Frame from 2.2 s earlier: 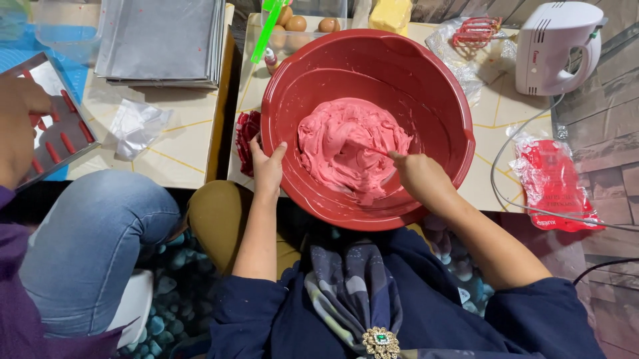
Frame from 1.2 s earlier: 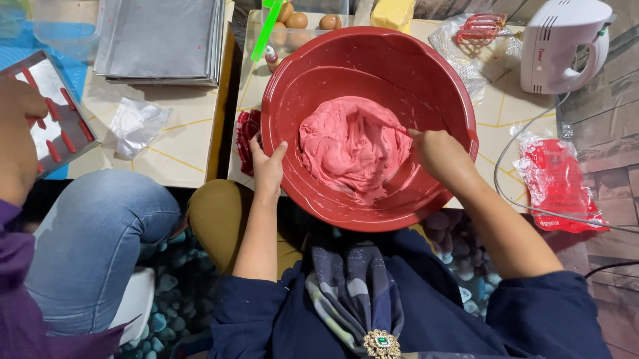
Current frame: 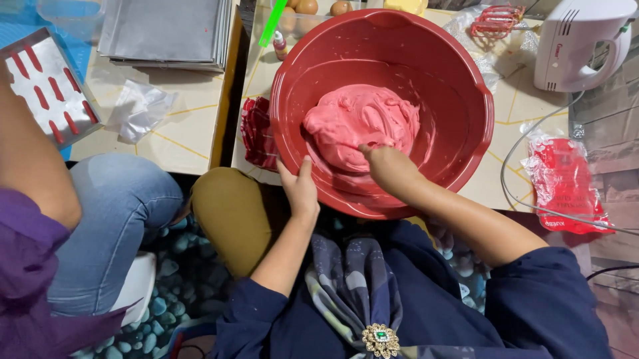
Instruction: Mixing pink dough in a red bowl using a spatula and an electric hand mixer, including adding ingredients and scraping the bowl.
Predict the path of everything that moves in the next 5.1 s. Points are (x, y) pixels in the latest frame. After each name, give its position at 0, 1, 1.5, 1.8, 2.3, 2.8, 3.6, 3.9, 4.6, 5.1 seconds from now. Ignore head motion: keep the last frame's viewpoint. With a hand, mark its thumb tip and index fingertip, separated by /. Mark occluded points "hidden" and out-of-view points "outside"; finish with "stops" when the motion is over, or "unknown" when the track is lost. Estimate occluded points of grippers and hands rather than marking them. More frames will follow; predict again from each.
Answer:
large red mixing bowl: (381, 114) (386, 117) (389, 119) (388, 120) (387, 122) (390, 120) stops
red spatula: (351, 147) (376, 132) (400, 131) (415, 102) (421, 177) (402, 128) (403, 106) (405, 161) (415, 128) (405, 152)
left hand: (311, 154)/(283, 147) (302, 122)/(289, 107) (313, 146)/(292, 133) (311, 145)/(290, 131) (296, 97)/(294, 89) (312, 116)/(296, 97) (312, 132)/(290, 116) (318, 137)/(291, 120) (311, 122)/(296, 110) (310, 121)/(296, 110)
right hand: (372, 160)/(365, 151) (403, 151)/(391, 137) (417, 161)/(408, 144) (446, 135)/(434, 120) (465, 187)/(443, 179) (414, 147)/(412, 138) (433, 140)/(425, 133) (443, 170)/(434, 167) (437, 147)/(436, 133) (434, 171)/(420, 159)

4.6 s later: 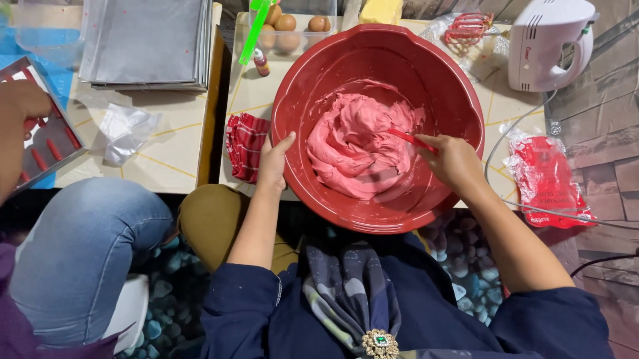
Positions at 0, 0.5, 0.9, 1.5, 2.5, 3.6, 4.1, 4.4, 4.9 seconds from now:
red spatula: (397, 134) (390, 157) (395, 166) (371, 184) (396, 120) (395, 113) (403, 133) (391, 148) (389, 174)
left hand: (296, 134)/(281, 122) (295, 133)/(281, 122) (295, 133)/(282, 123) (297, 142)/(276, 134) (286, 105)/(275, 95) (306, 149)/(283, 137) (303, 149)/(280, 137) (303, 149)/(280, 139) (296, 116)/(280, 112)
right hand: (420, 150)/(418, 137) (419, 174)/(406, 163) (430, 172)/(415, 165) (387, 193)/(385, 189) (429, 149)/(421, 146) (421, 136)/(413, 124) (429, 153)/(420, 148) (414, 161)/(407, 155) (407, 181)/(404, 173)

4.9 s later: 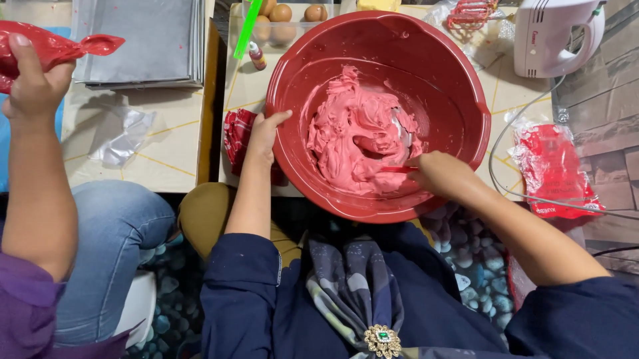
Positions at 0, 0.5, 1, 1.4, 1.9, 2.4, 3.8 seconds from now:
red spatula: (389, 170) (374, 135) (400, 101) (396, 113) (399, 182) (359, 158) (376, 150)
left hand: (294, 112)/(278, 108) (303, 140)/(282, 133) (297, 141)/(277, 134) (297, 141)/(278, 135) (268, 99)/(249, 93) (296, 153)/(281, 134) (295, 135)/(285, 123)
right hand: (408, 177)/(406, 168) (387, 144)/(384, 137) (420, 138)/(416, 131) (426, 146)/(423, 142) (429, 188)/(429, 192) (373, 169)/(375, 167) (398, 165)/(397, 164)

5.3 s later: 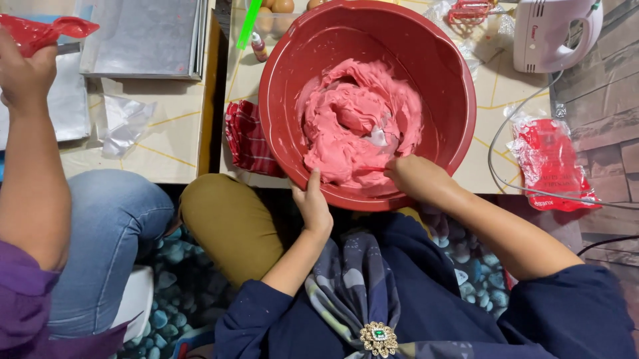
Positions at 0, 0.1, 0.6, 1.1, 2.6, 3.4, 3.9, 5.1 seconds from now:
large red mixing bowl: (367, 105) (368, 103) (367, 103) (366, 107) (380, 112) (379, 113) (379, 119) (378, 118)
red spatula: (371, 170) (364, 159) (411, 85) (405, 105) (412, 130) (405, 153) (394, 140) (365, 127)
left hand: (317, 165)/(292, 160) (331, 169)/(305, 163) (269, 144)/(245, 143) (283, 90)/(276, 76) (304, 156)/(280, 145) (290, 107)/(277, 95) (298, 123)/(272, 117) (293, 127)/(275, 116)
right hand: (389, 176)/(393, 178) (377, 166)/(382, 168) (433, 107)/(429, 106) (427, 124)/(424, 126) (437, 147)/(440, 152) (436, 158)/(439, 159) (420, 149)/(418, 147) (388, 144)/(382, 134)

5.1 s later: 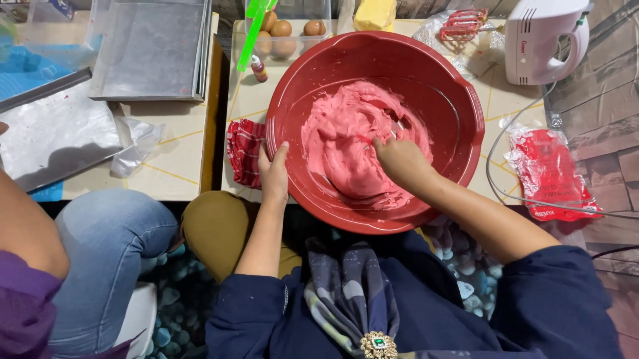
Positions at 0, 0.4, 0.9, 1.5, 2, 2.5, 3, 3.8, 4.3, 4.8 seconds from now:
red spatula: (363, 140) (428, 148) (356, 181) (413, 113) (408, 158) (365, 177) (422, 119) (387, 146) (408, 135) (423, 118)
left hand: (293, 143)/(275, 132) (285, 144)/(278, 133) (292, 144)/(276, 133) (291, 144)/(275, 133) (292, 144)/(275, 133) (292, 142)/(274, 133) (284, 145)/(275, 134) (290, 144)/(274, 133) (291, 148)/(275, 137) (306, 172)/(286, 163)
right hand: (388, 155)/(381, 146) (467, 146)/(454, 144) (382, 191)/(374, 187) (437, 134)/(430, 124) (443, 166)/(436, 164) (393, 181)/(382, 178) (460, 151)/(459, 139) (416, 163)/(412, 161) (433, 164)/(435, 159) (446, 150)/(444, 149)

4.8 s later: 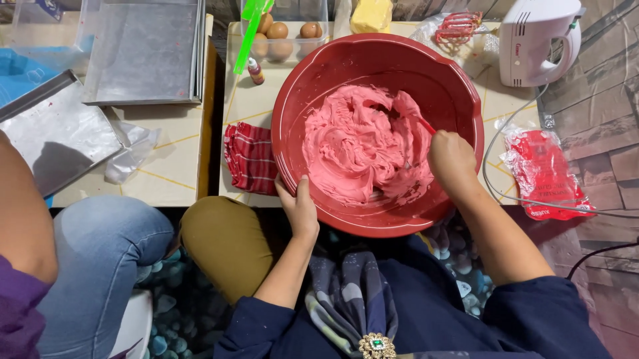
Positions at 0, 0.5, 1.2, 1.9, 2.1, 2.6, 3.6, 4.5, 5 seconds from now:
red spatula: (421, 121) (356, 105) (411, 111) (408, 113) (418, 117) (381, 109) (388, 123) (398, 115) (377, 106)
left hand: (306, 176)/(285, 167) (298, 159)/(278, 146) (305, 176)/(284, 162) (302, 174)/(283, 162) (302, 174)/(282, 161) (303, 175)/(283, 162) (302, 176)/(283, 161) (270, 163)/(244, 152) (310, 198)/(281, 178)
right hand: (444, 152)/(442, 151) (390, 113)/(383, 110) (434, 139)/(434, 135) (443, 144)/(438, 132) (443, 146)/(444, 141) (405, 135)/(403, 126) (426, 142)/(414, 130) (426, 133)/(415, 119) (410, 139)/(404, 120)

